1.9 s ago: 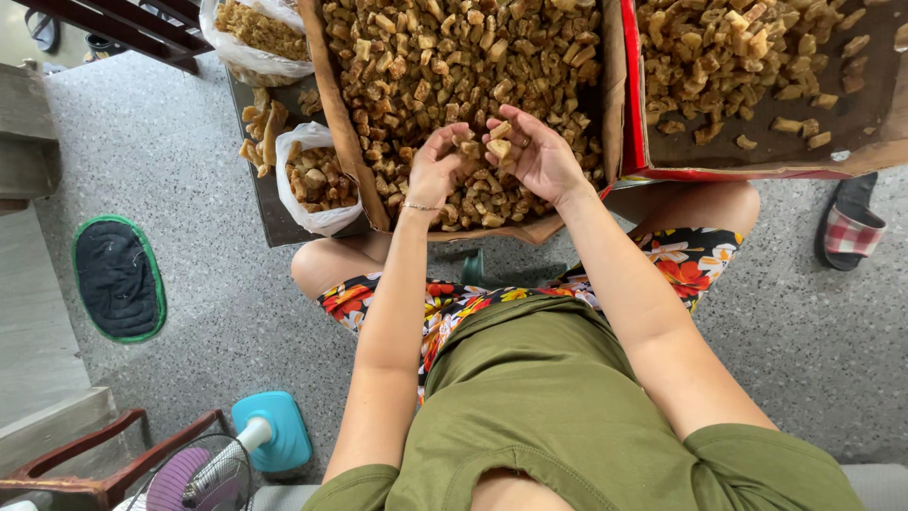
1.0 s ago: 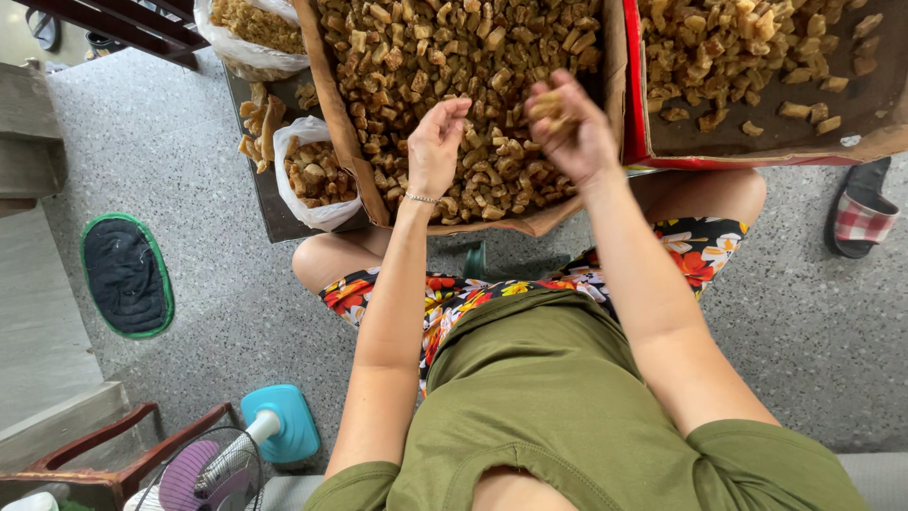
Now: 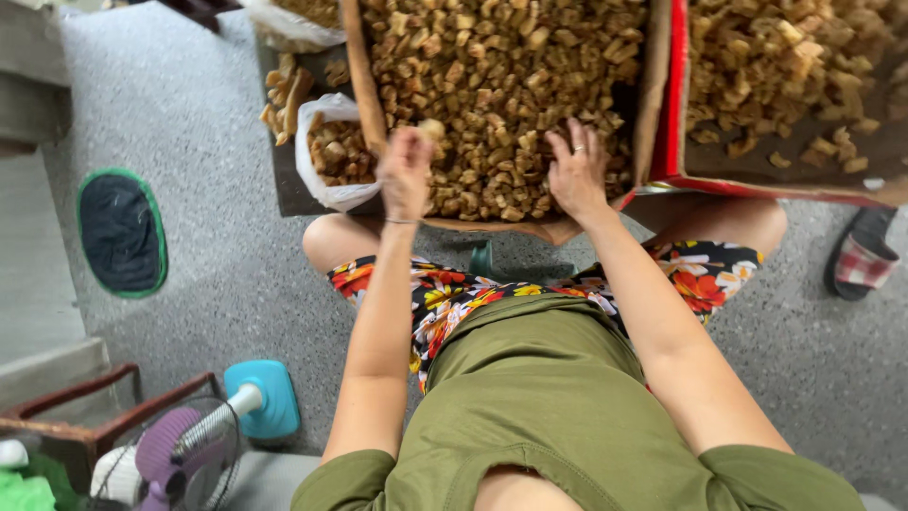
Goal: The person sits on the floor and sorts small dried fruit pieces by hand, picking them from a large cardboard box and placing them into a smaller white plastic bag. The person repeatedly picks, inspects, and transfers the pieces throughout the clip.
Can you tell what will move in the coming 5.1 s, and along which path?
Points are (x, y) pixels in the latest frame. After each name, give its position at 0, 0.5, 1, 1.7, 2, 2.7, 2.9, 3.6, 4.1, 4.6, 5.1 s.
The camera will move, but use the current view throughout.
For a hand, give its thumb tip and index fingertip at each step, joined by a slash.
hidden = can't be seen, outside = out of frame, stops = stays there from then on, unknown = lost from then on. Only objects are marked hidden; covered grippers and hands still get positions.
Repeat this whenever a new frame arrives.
small white plastic bag of dried pieces: (339, 152) (359, 136) (350, 137) (312, 180) stops
handful of dried fruit pieces: hidden hidden hidden hidden (486, 142) (578, 133) (570, 135) (511, 129) (510, 136) (510, 137) (506, 150)
left hand: (429, 141)/(423, 136) (350, 160)/(340, 139) (336, 178)/(301, 138) (452, 144)/(452, 133) (473, 153)/(477, 109) (499, 158)/(497, 120) (505, 175)/(502, 135) (488, 143)/(485, 115) (476, 110)/(484, 93) (487, 127)/(486, 111) (482, 128)/(477, 111)
right hand: (555, 162)/(551, 132) (580, 172)/(592, 138) (575, 169)/(586, 138) (551, 146)/(552, 127) (535, 106)/(502, 113) (611, 94)/(577, 102) (602, 103)/(571, 119) (540, 96)/(510, 101) (530, 104)/(502, 96) (530, 97)/(496, 103) (495, 122)/(487, 124)

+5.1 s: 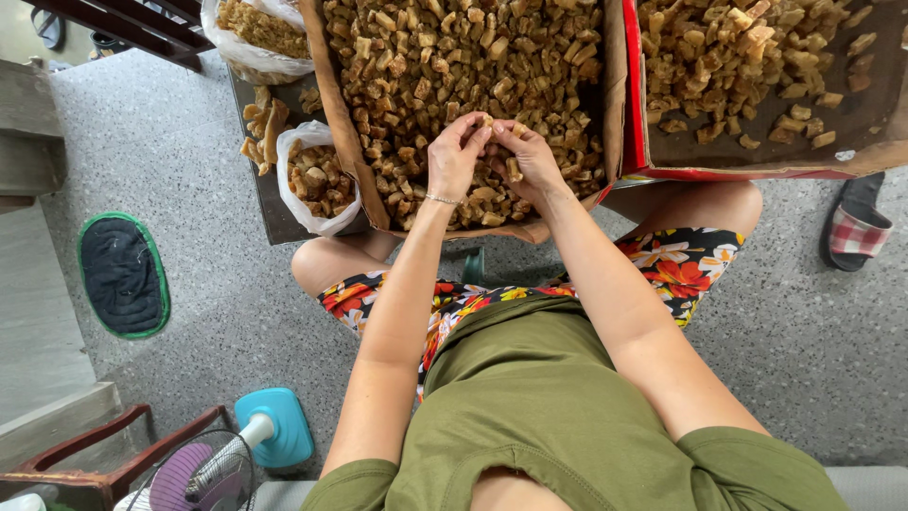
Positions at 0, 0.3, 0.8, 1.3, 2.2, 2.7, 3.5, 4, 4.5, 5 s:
handful of dried fruit pieces: (511, 153) (510, 143) (538, 145) (528, 140) (508, 140) (509, 139) (495, 156) (586, 103) hidden hidden
left hand: (487, 131)/(483, 114) (485, 130)/(484, 106) (475, 212)/(463, 171) (489, 119)/(502, 116) (485, 117)/(493, 76) (469, 137)/(468, 115) (471, 141)/(476, 98) (478, 165)/(449, 117) (483, 174)/(462, 135) (478, 178)/(466, 139)
right hand: (501, 125)/(493, 127) (510, 119)/(504, 116) (561, 115)/(536, 107) (549, 113)/(516, 104) (535, 109)/(498, 100) (532, 106)/(509, 100) (502, 131)/(486, 127) (615, 63)/(598, 60) unknown

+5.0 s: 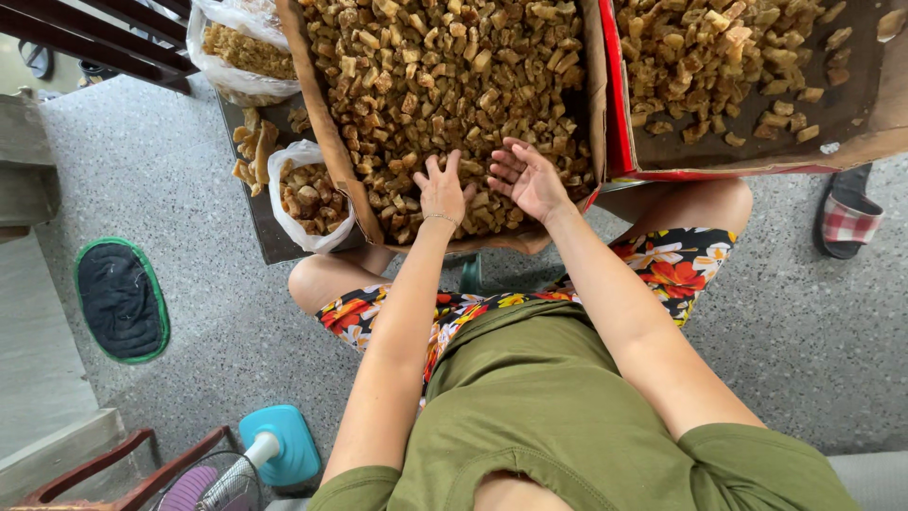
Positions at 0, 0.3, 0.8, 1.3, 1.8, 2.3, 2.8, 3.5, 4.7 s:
handful of dried fruit pieces: hidden (478, 156) (521, 153) (521, 160) (500, 159) (507, 161) (506, 162) (486, 168) (501, 161)
left hand: (470, 189)/(457, 152) (474, 166)/(475, 138) (470, 185)/(463, 149) (451, 166)/(450, 158) (479, 122)/(493, 124) (470, 143)/(474, 125) (489, 150)/(490, 141) (460, 143)/(472, 146) (451, 140)/(462, 126)
right hand: (520, 147)/(509, 140) (525, 135)/(507, 132) (546, 114)/(519, 120) (527, 132)/(510, 123) (536, 119)/(492, 121) (524, 128)/(496, 122) (523, 123)/(493, 136) (491, 143)/(489, 143) (528, 125)/(497, 124)

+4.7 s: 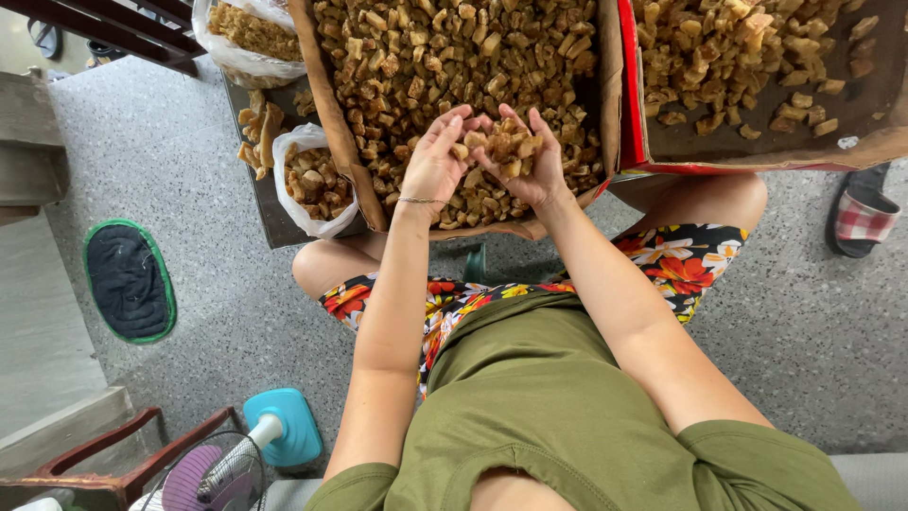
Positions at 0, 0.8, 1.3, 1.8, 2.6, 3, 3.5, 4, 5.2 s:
handful of dried fruit pieces: (506, 146) (503, 152) (614, 71) hidden hidden hidden hidden hidden hidden
handful of dried fruit pieces: hidden hidden hidden hidden (518, 131) (509, 136) (503, 144) (502, 140) (483, 166)
left hand: (456, 123)/(468, 109) (459, 119)/(464, 99) (464, 202)/(458, 173) (466, 190)/(463, 160) (445, 160)/(439, 143) (475, 139)/(467, 130) (460, 120)/(456, 101) (461, 133)/(467, 125) (453, 137)/(461, 132)
right hand: (536, 108)/(503, 107) (532, 116)/(500, 114) (664, 28)/(623, 32) (606, 20)/outside (538, 100)/(516, 84) (541, 99)/(502, 86) (533, 94)/(492, 101) (539, 100)/(489, 101) (481, 139)/(469, 137)

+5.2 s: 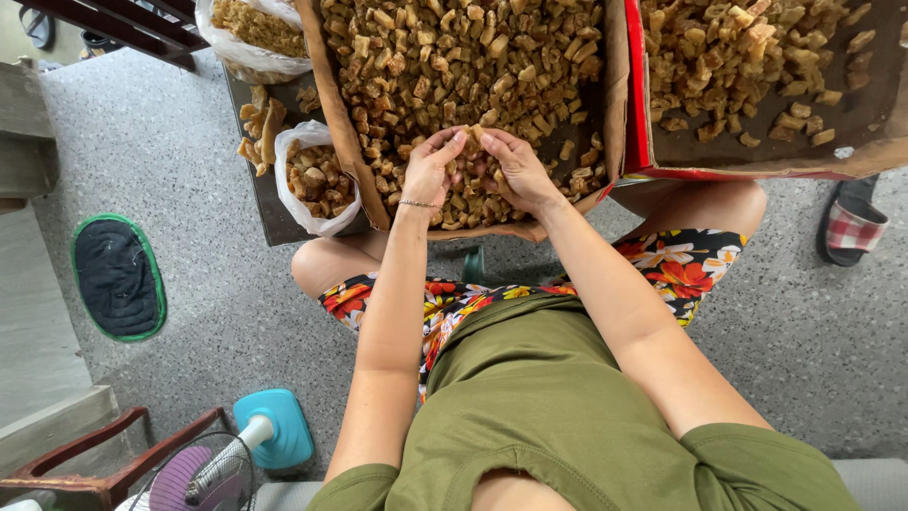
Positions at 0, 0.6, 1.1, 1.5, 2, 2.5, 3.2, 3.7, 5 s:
handful of dried fruit pieces: (487, 165) (500, 146) (496, 154) (494, 151) (493, 163) (481, 149) (492, 142) (510, 138) (499, 142)
left hand: (458, 135)/(465, 131) (453, 138)/(453, 119) (477, 149)/(473, 130) (462, 135)/(466, 135) (458, 135)/(455, 125) (446, 129)/(458, 132) (471, 139)/(468, 124) (416, 126)/(416, 112) (466, 130)/(488, 130)
right hand: (486, 138)/(474, 135) (520, 109)/(491, 106) (495, 122)/(493, 113) (496, 120)/(495, 117) (484, 129)/(481, 134) (472, 144)/(475, 139) (480, 135)/(489, 132) (504, 134)/(506, 114) (525, 113)/(501, 105)

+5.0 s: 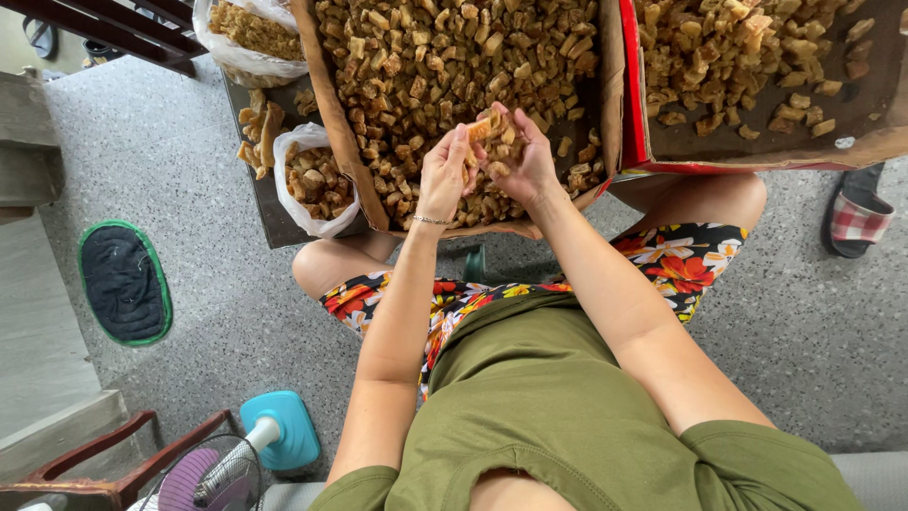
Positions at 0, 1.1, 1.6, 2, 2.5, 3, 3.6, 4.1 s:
handful of dried fruit pieces: (495, 141) (494, 151) (604, 92) hidden hidden hidden hidden hidden
handful of dried fruit pieces: hidden hidden hidden hidden hidden hidden (492, 155) (509, 139)
left hand: (461, 129)/(483, 128) (456, 118)/(471, 101) (427, 164)/(414, 143) (431, 210)/(399, 174) (432, 211)/(419, 177) (413, 193)/(398, 156) (445, 157)/(440, 142) (491, 126)/(500, 107)
right hand: (520, 111)/(496, 103) (521, 113)/(483, 113) (648, 63)/(602, 64) unknown

